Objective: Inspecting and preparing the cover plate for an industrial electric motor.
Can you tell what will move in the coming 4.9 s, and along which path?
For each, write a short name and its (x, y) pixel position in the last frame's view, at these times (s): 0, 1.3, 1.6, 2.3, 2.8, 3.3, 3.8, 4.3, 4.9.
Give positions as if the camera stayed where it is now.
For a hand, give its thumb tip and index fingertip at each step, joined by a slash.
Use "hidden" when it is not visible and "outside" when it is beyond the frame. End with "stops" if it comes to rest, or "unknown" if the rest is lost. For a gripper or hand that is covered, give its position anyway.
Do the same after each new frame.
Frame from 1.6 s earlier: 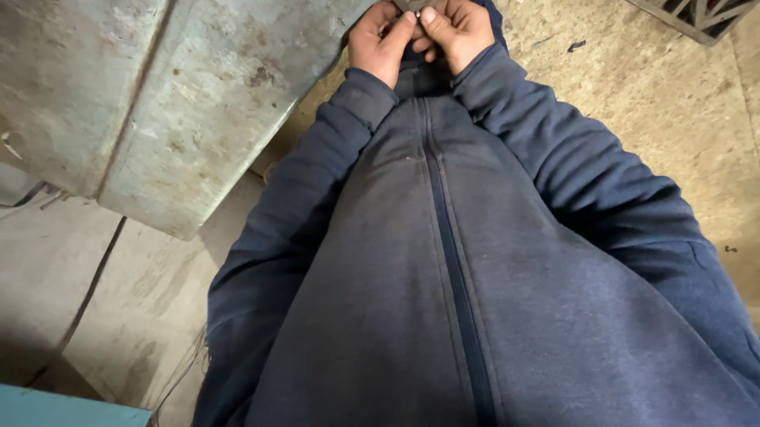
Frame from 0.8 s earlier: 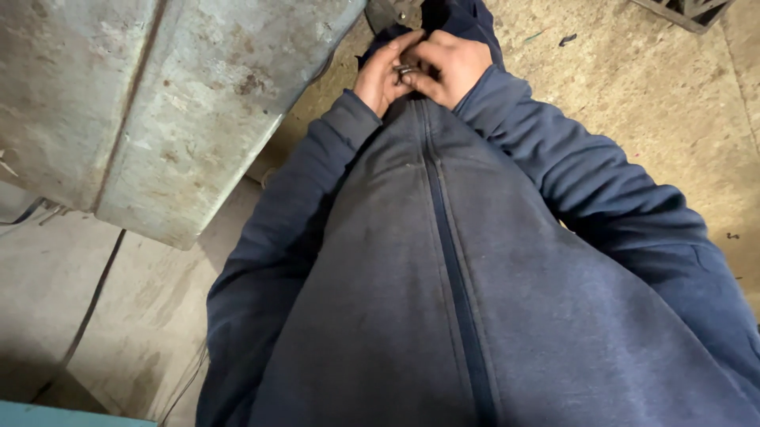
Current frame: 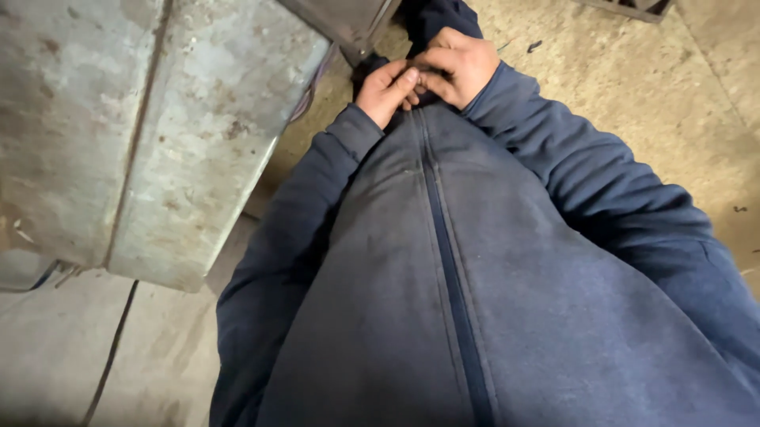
rectangular metal cover plate: (344, 18) outside outside outside outside outside outside outside outside
left hand: (413, 73)/(423, 75) outside outside outside outside outside outside outside outside
right hand: (420, 75)/(417, 61) outside outside outside outside outside outside outside outside

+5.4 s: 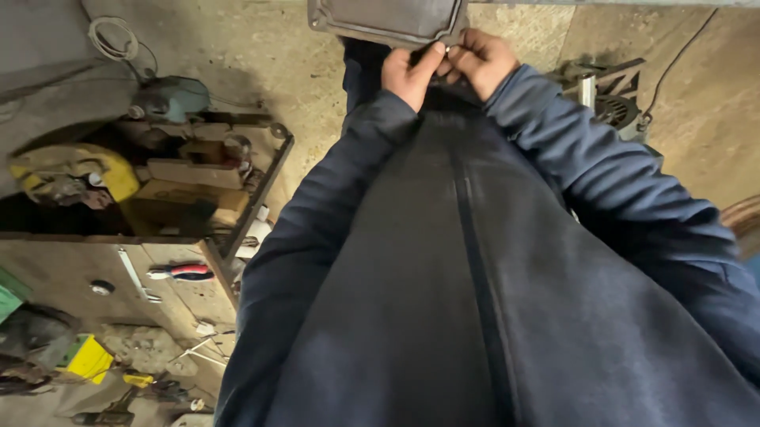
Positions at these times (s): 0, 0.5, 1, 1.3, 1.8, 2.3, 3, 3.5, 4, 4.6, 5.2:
rectangular metal cover plate: (389, 17) outside outside outside outside outside outside outside outside outside outside
left hand: (438, 48)/(445, 58) (332, 52)/(337, 36) (229, 18)/(251, 35) (237, 39)/(253, 49) (281, 47)/(294, 50) (288, 15)/(294, 35) (237, 11)/(249, 17) (238, 48)/(241, 39) (247, 47)/(251, 37) (265, 64)/(265, 51) (241, 48)/(247, 50)
right hand: (452, 52)/(445, 55) (349, 77)/(340, 70) (238, 29)/(220, 50) (232, 9)/(215, 36) outside unknown

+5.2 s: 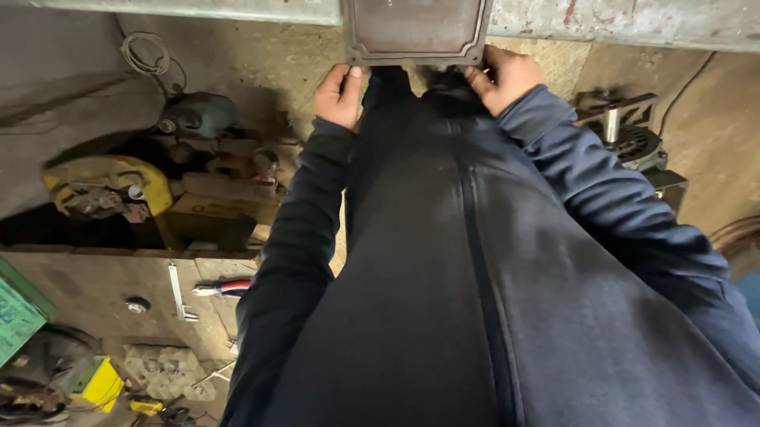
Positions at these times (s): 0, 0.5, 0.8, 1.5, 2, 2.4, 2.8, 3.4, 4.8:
rectangular metal cover plate: (417, 27) (417, 31) (414, 33) (414, 33) (407, 41) (407, 42) (407, 46) (412, 47) (466, 39)
left hand: (356, 70)/(357, 72) (357, 69)/(358, 74) (369, 98)/(375, 78) (446, 93)/(453, 83) (456, 82)/(458, 77) (461, 66)/(455, 78) (463, 63)/(460, 75) (467, 63)/(471, 61) (381, 97)/(382, 86)
right hand: (467, 71)/(480, 63) (468, 71)/(480, 63) (472, 86)/(483, 74) (455, 105)/(464, 89) (470, 71)/(471, 69) (474, 62)/(472, 57) (474, 57)/(468, 59) (485, 57)/(478, 67) (448, 83)/(443, 83)

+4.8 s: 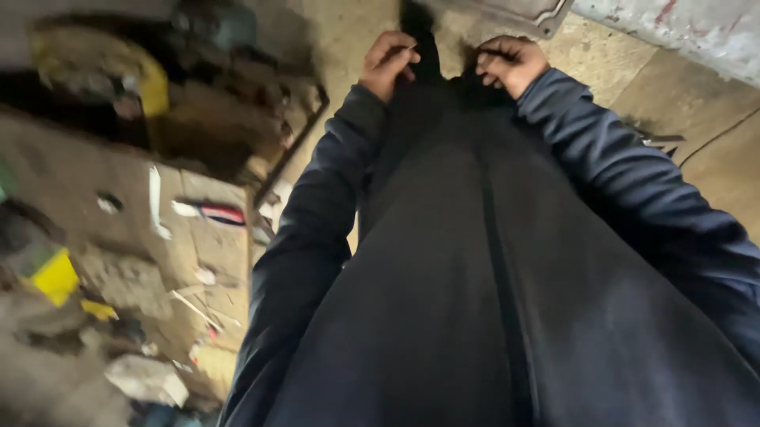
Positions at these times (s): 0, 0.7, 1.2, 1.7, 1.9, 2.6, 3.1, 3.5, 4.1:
rectangular metal cover plate: (517, 12) (450, 12) (407, 2) (409, 2) (405, 3) outside (445, 7) outside outside
left hand: (407, 51)/(411, 39) (394, 14)/(402, 6) (402, 9)/outside (404, 14)/(414, 1) (399, 12)/outside (387, 2)/outside outside outside outside/(389, 2)
right hand: (482, 56)/(476, 55) (400, 42)/(412, 33) (392, 25)/(404, 9) (397, 23)/(406, 8) (394, 20)/(406, 10) (387, 23)/(391, 1) (468, 53)/(474, 51) (535, 34)/(511, 41) (537, 33)/(511, 46)

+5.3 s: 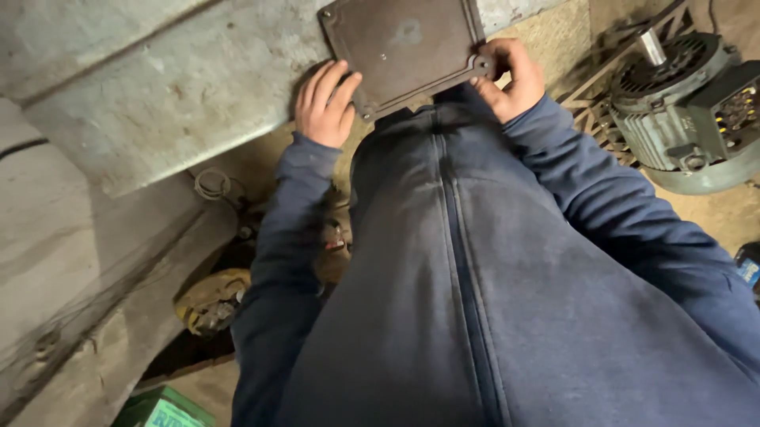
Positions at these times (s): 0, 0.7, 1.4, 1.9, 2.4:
rectangular metal cover plate: (406, 45) (401, 23) (390, 4) outside outside
left hand: (347, 103)/(357, 76) (331, 83)/(331, 62) (326, 64)/(292, 31) (312, 17)/outside outside
right hand: (475, 78)/(487, 50) (485, 58)/(493, 33) (465, 23)/outside outside unknown

